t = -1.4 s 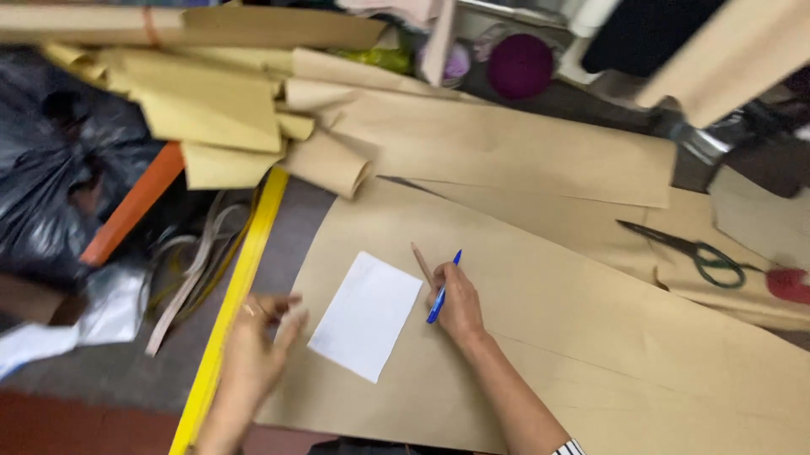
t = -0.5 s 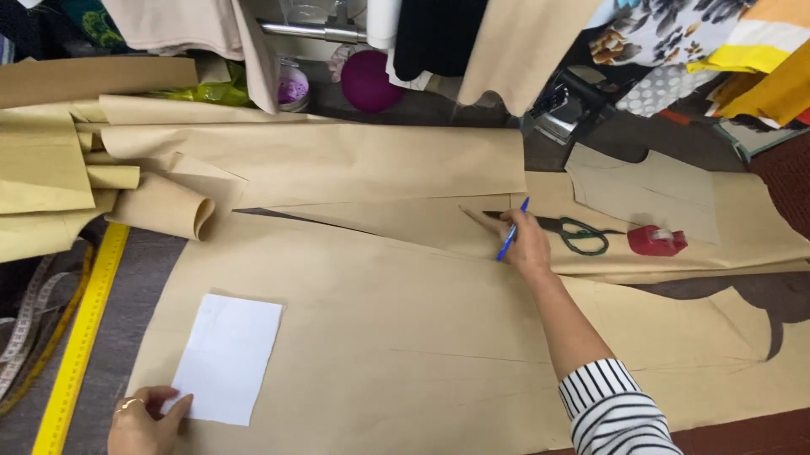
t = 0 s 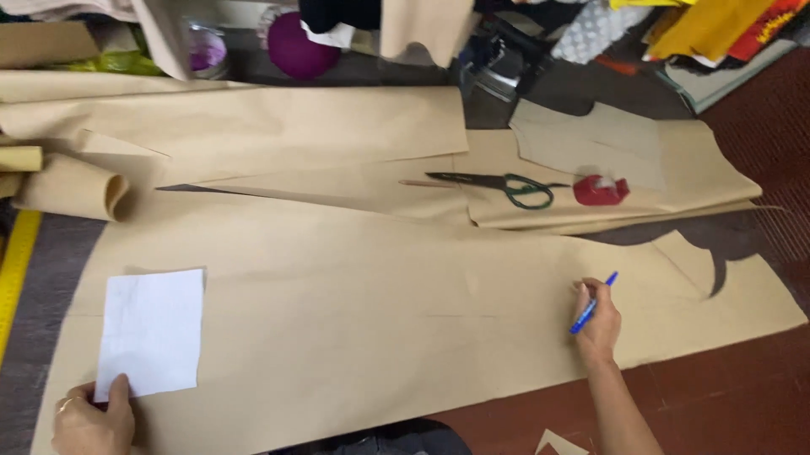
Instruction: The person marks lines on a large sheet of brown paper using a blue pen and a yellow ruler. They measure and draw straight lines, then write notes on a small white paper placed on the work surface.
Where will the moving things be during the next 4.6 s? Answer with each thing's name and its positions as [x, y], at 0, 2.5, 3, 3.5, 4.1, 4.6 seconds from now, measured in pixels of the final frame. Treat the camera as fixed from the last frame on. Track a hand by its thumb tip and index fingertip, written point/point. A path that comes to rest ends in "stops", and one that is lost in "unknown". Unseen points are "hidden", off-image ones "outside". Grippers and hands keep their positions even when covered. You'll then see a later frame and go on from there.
blue ballpoint pen: [592, 305] [583, 285] stops

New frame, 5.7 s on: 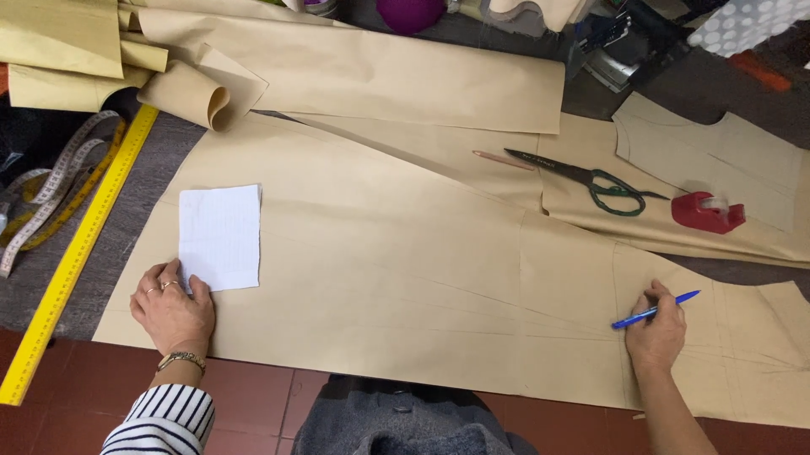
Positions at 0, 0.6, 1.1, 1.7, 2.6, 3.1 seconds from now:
left hand: [194, 281]/[176, 265] [193, 281]/[175, 263] [192, 280]/[175, 264] [196, 281]/[177, 264] [230, 272]/[159, 268] [228, 272]/[171, 273]

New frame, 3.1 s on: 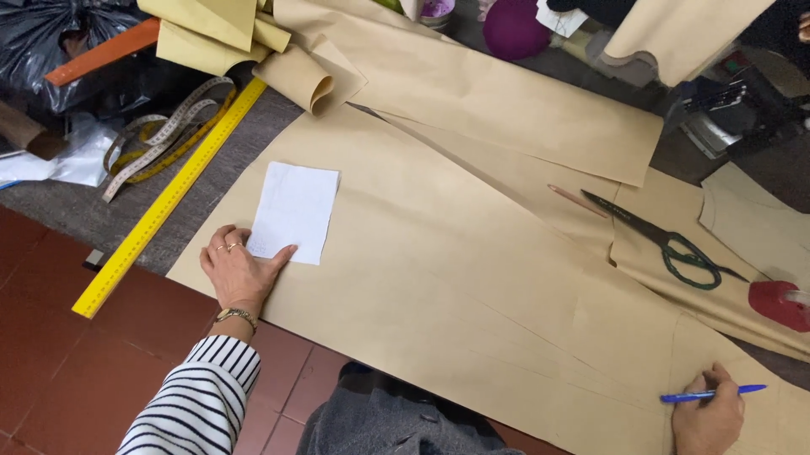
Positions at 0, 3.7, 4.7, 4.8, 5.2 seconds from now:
blue ballpoint pen: [711, 394] [605, 324] [575, 324] stops
long yellow ruler: [173, 193] [173, 193] [187, 180] [180, 194] [205, 240]
large brown paper pattern piece: [478, 307] [457, 289] [432, 313] stops
left hand: [295, 247]/[246, 235] [199, 277]/[180, 266] [131, 267]/[139, 272] [127, 281]/[136, 284] [137, 329]/[150, 336]
right hand: [699, 381]/[709, 372] [587, 315]/[597, 304] [562, 310]/[576, 299] stops

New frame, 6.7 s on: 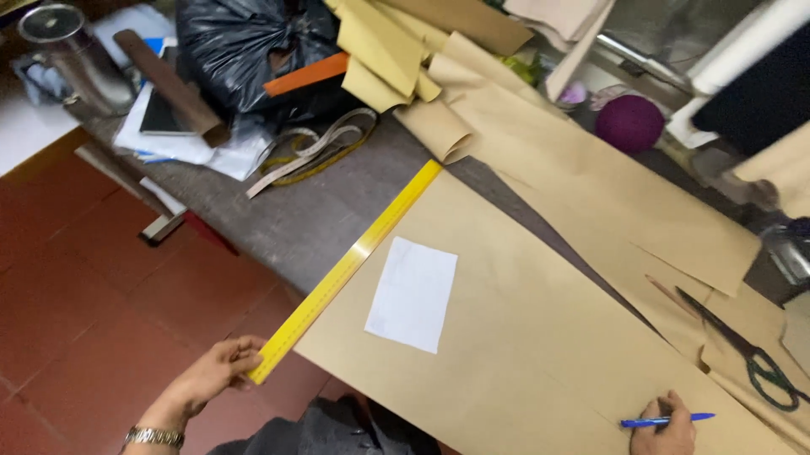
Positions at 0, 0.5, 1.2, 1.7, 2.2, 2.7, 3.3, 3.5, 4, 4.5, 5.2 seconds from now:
long yellow ruler: [349, 265] [370, 268] [387, 232] [390, 227] [391, 226] [390, 225] [380, 236] [361, 259] [331, 279] [338, 275] [348, 268]
left hand: [262, 356]/[273, 357] [275, 349]/[286, 341] [310, 305]/[318, 299] [310, 298]/[316, 293] [308, 297]/[312, 290] [306, 296]/[312, 292] [297, 309]/[306, 305] [271, 341]/[280, 329] [241, 384]/[247, 372] [245, 370]/[256, 358] [281, 336]/[282, 338]
right hand: [653, 405]/[669, 394] [651, 406]/[663, 398] [647, 415]/[659, 407] [649, 416]/[660, 407] [649, 417]/[663, 407] [648, 417]/[661, 411] [649, 418]/[669, 403] [649, 417]/[660, 411] [649, 416]/[662, 405] [649, 414]/[662, 407] [655, 416]/[671, 402]

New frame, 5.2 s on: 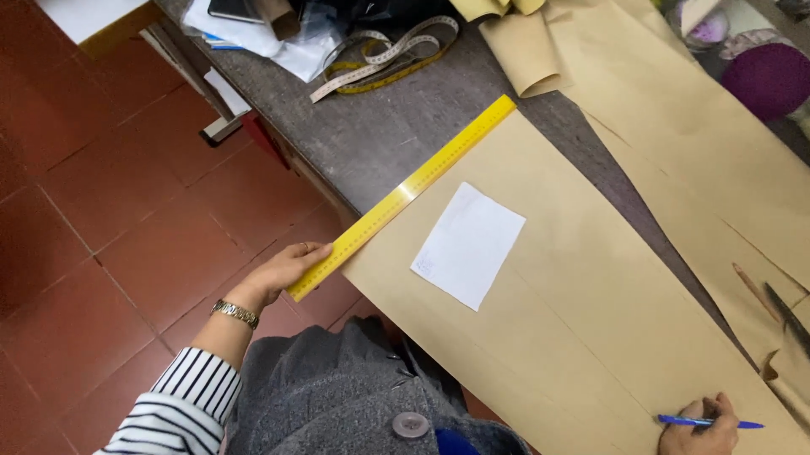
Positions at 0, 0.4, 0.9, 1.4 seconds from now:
long yellow ruler: [405, 193] [402, 195] [400, 200] [389, 210]
left hand: [331, 248]/[330, 251] [327, 255]/[338, 264] [323, 268]/[331, 268] [320, 274]/[325, 268]
right hand: [697, 407]/[721, 397] [695, 407]/[709, 403] [697, 408]/[712, 400] [693, 395]/[702, 393]

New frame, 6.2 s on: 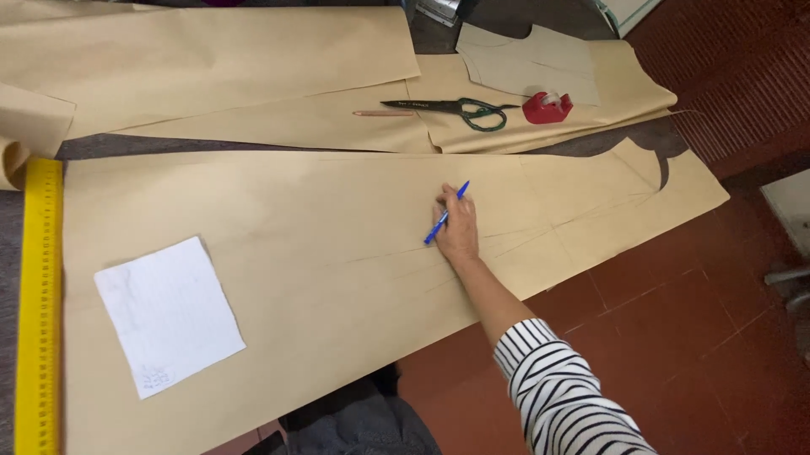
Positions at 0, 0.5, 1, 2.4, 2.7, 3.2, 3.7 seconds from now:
blue ballpoint pen: [445, 214] [478, 203] [557, 202] [523, 209] [538, 203] [564, 196] [618, 217]
long yellow ruler: hidden hidden hidden [192, 379] [200, 391] [246, 410] [235, 406]
large brown paper pattern piece: [361, 259] [367, 251] [366, 253] [314, 264] [324, 263] stops
right hand: [436, 208]/[439, 199] [466, 199]/[466, 189] [543, 199]/[542, 189] [511, 208]/[507, 200] [525, 201]/[521, 193] [551, 193]/[549, 186] [605, 208]/[602, 204]

